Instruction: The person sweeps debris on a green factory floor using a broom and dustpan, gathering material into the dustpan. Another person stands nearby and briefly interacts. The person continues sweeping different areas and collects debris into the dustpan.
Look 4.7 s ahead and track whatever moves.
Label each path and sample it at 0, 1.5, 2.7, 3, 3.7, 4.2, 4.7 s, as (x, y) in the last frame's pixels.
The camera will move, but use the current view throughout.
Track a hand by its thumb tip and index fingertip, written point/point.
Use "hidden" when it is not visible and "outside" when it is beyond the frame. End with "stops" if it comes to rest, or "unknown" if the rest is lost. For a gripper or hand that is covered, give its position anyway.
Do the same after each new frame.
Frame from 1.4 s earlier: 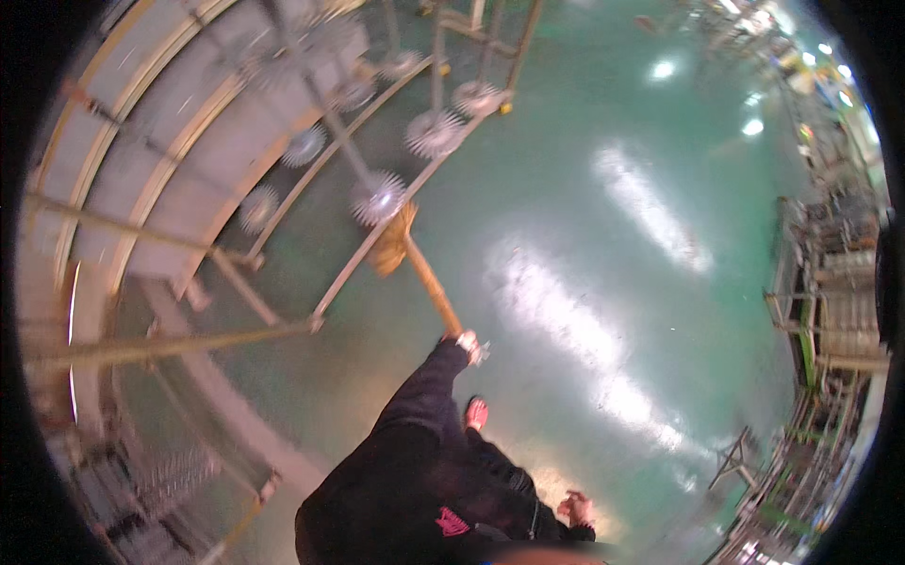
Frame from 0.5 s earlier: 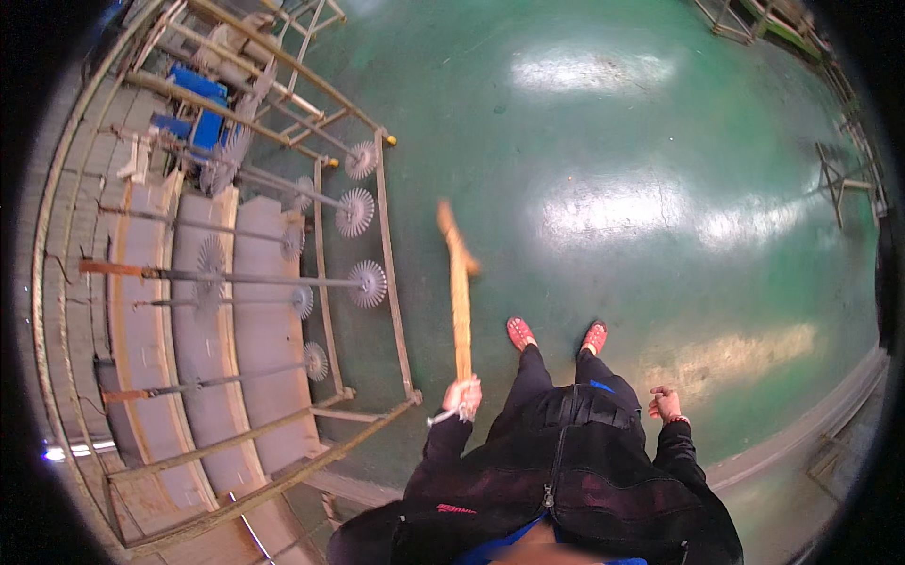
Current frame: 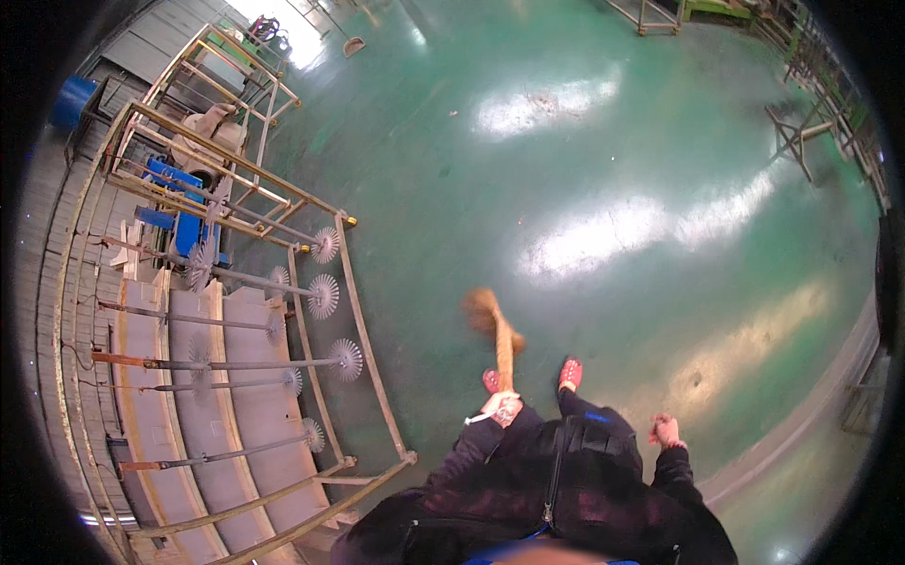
straw broom: (502, 339) (542, 210) (664, 207) (638, 139) (776, 222) (693, 100) (595, 69)
left hand: (514, 393)/(502, 400) (510, 234)/(499, 230) (621, 223)/(613, 221) (620, 174)/(615, 169) (769, 228)/(767, 234) (682, 119)/(678, 121) (607, 95)/(599, 96)
right hand: (658, 421)/(652, 420) (642, 384)/(638, 381) (672, 397)/(669, 395) (714, 354)/(711, 350) (710, 337)/(707, 337) (735, 294)/(731, 293) (745, 216)/(740, 214)

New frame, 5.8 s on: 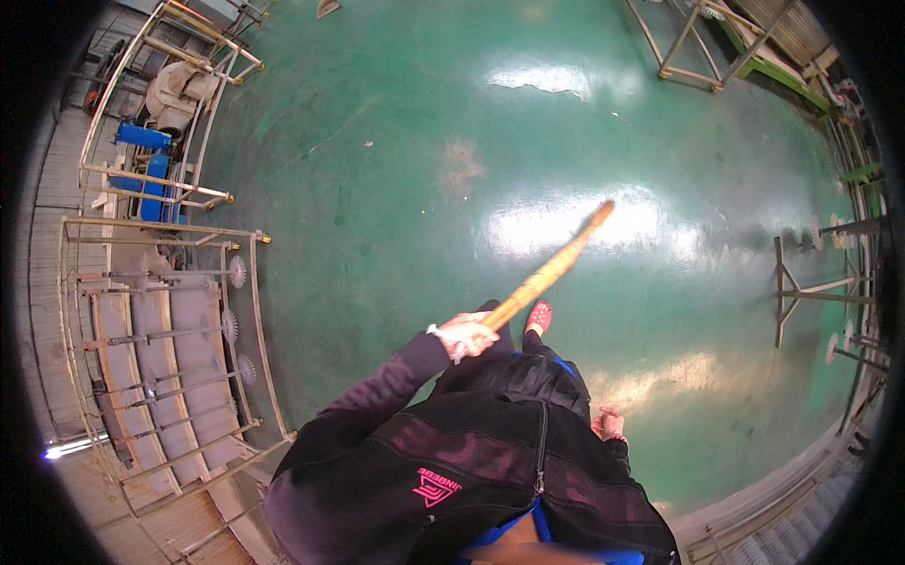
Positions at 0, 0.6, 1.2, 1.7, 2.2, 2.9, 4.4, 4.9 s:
straw broom: (550, 271) (609, 201) (416, 184) (429, 203) (411, 205) (408, 256) (358, 347) (334, 233)
left hand: (492, 337)/(500, 317) (596, 229)/(582, 233) (420, 244)/(419, 236) (408, 251)/(407, 253) (420, 301)/(407, 298) (460, 251)/(465, 259) (373, 338)/(375, 339) (371, 226)/(386, 219)
right hand: (603, 414)/(601, 408) (623, 418)/(622, 412) (614, 260)/(610, 258) (599, 242)/(594, 242) (599, 168)/(594, 170) (626, 115)/(620, 118) (556, 118)/(550, 120) (526, 119)/(524, 124)

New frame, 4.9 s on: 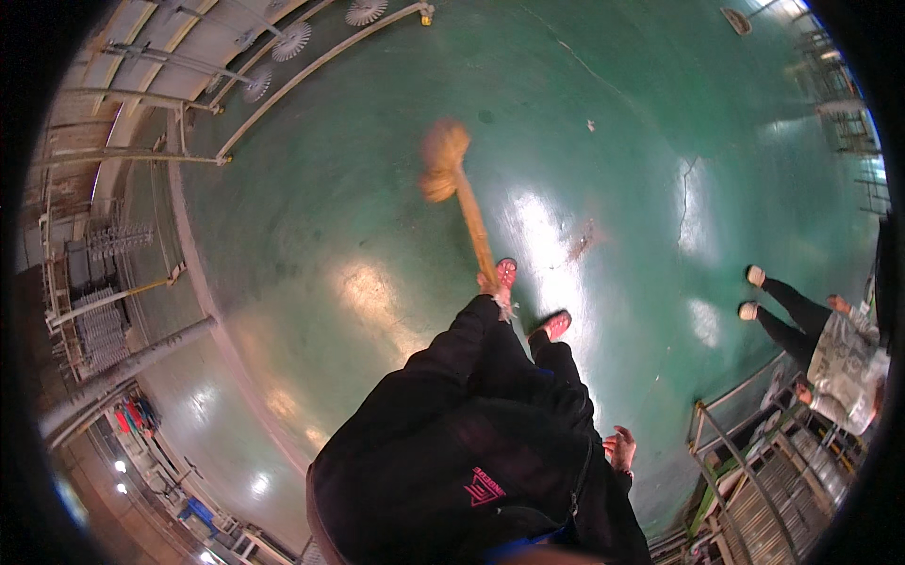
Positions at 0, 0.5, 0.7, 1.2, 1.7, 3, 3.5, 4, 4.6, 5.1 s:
straw broom: (468, 208) (588, 253) (602, 269) (419, 206) (425, 81) (630, 199) (603, 227) (611, 208) (543, 11) (673, 58)
left hand: (493, 269)/(506, 287) (558, 326)/(555, 314) (553, 333)/(552, 321) (439, 254)/(435, 261) (447, 101)/(451, 105) (554, 178)/(579, 166) (488, 198)/(520, 187) (538, 204)/(547, 196) (527, 46)/(525, 47) (629, 53)/(621, 49)
right hand: (618, 435)/(616, 427) (616, 419)/(613, 411) (625, 408)/(623, 400) (638, 379)/(634, 372) (659, 350)/(654, 343) (487, 385)/(490, 378) (481, 382)/(485, 375) (500, 373)/(501, 366) (586, 309)/(585, 304) (647, 246)/(643, 242)

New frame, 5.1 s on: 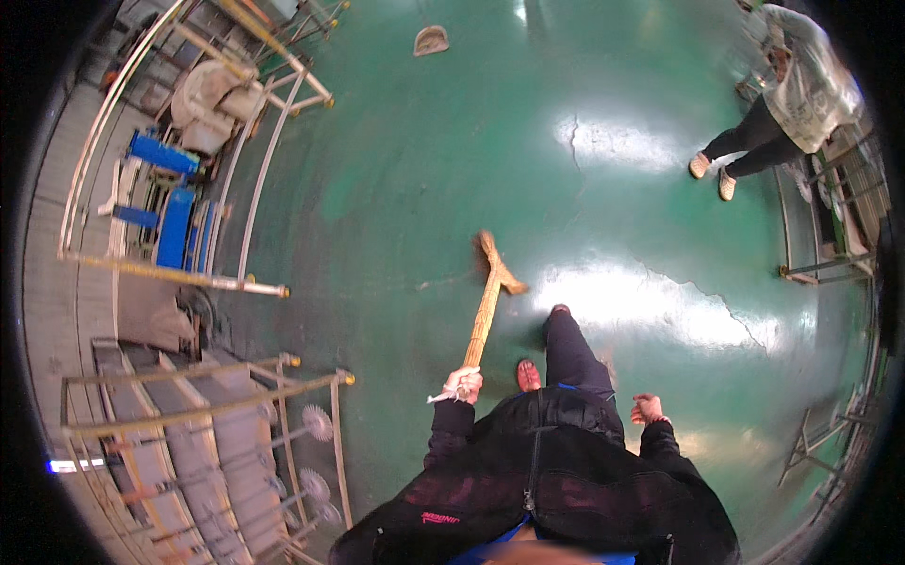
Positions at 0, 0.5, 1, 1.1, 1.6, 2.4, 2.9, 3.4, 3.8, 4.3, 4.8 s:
straw broom: (489, 298) (392, 182) (389, 115) (408, 83) (432, 3) (352, 34) (392, 26) outside (511, 5) (514, 22) (506, 41)
gray long-handled dustpan: (431, 40) (431, 40) (431, 40) (431, 40) (431, 40) (431, 40) (431, 41) (430, 47) (405, 54) (387, 112) (415, 225)
left hand: (475, 368)/(468, 370) (427, 235)/(414, 234) (399, 139)/(402, 145) (416, 106)/(410, 110) (423, 19)/(422, 22) (346, 37)/(346, 35) (382, 21)/(384, 20) outside (510, 16)/(504, 14) (505, 36)/(503, 36) (501, 44)/(498, 36)
right hand: (639, 401)/(634, 397) (646, 238)/(641, 238) (611, 164)/(606, 165) (603, 152)/(597, 155) (562, 59)/(559, 64) outside outside outside (372, 23)/(371, 24) (350, 42)/(348, 42) (330, 150)/(328, 148)

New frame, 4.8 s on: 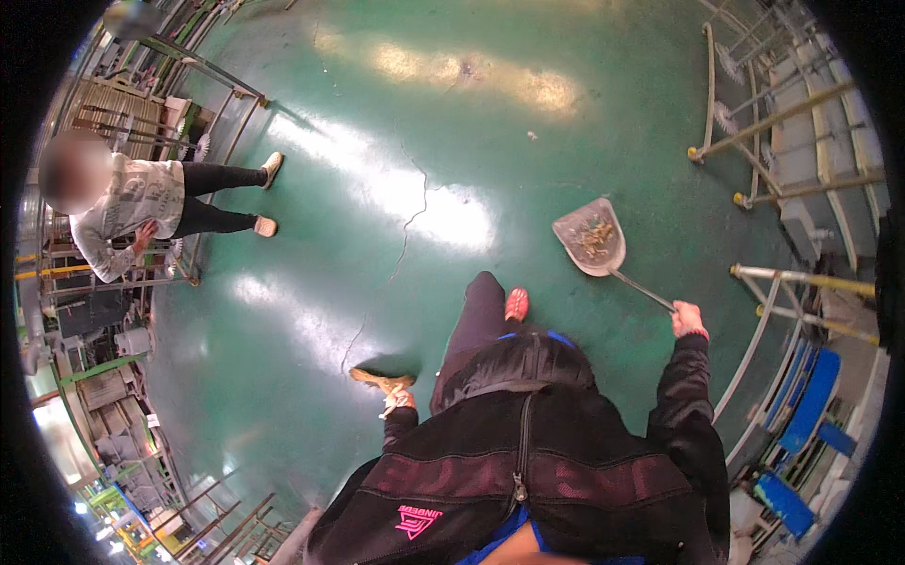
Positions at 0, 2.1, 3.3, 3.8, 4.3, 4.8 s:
straw broom: (387, 383) (470, 65) (479, 14) (488, 2) outside (426, 35)
gray long-handled dustpan: (593, 237) (494, 48) (479, 52) stops
left hand: (396, 383)/(393, 397) (543, 34)/(533, 53) outside outside/(542, 2) outside (480, 23)/(466, 33)
right hand: (675, 302)/(677, 307) outside outside stops

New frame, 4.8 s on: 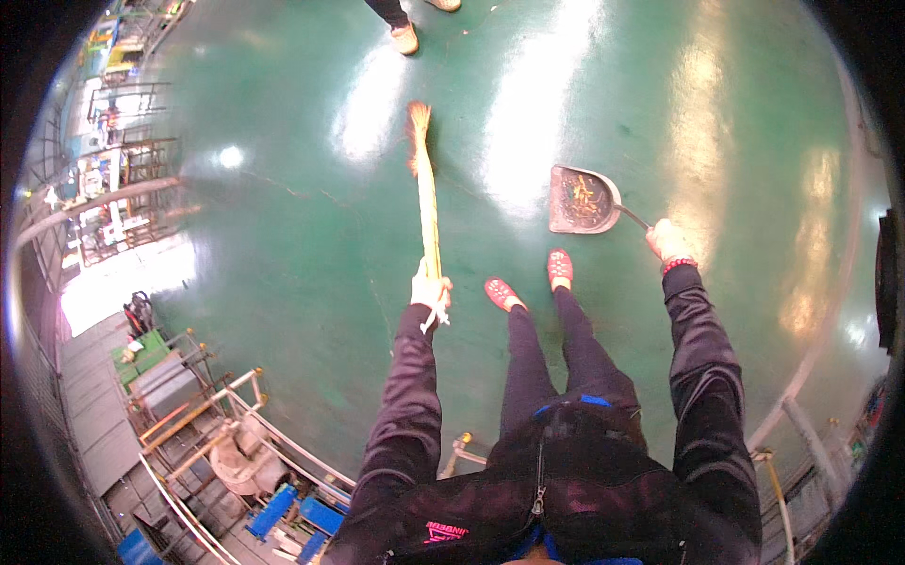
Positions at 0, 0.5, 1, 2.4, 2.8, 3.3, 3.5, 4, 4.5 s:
straw broom: (427, 195) (538, 261) (355, 180) (402, 187) (507, 215) (495, 174) (488, 91) (567, 122) (566, 177)
gray long-handled dustpan: (584, 201) (587, 205) (582, 185) (597, 200) (591, 195) (619, 218) (621, 216) (618, 215) (629, 217)
left hand: (447, 286)/(437, 261) (510, 390)/(499, 352) (375, 259)/(369, 249) (397, 279)/(391, 271) (450, 310)/(454, 281) (417, 280)/(423, 244) (436, 168)/(440, 143) (502, 165)/(512, 144) (444, 218)/(463, 195)
right hand: (653, 228)/(659, 230) (649, 224)/(655, 226) (653, 245)/(651, 255) (668, 257)/(666, 266) (653, 257)/(659, 262) (664, 271)/(666, 277) (662, 281)/(660, 289) (637, 293)/(631, 297) (639, 289)/(632, 295)

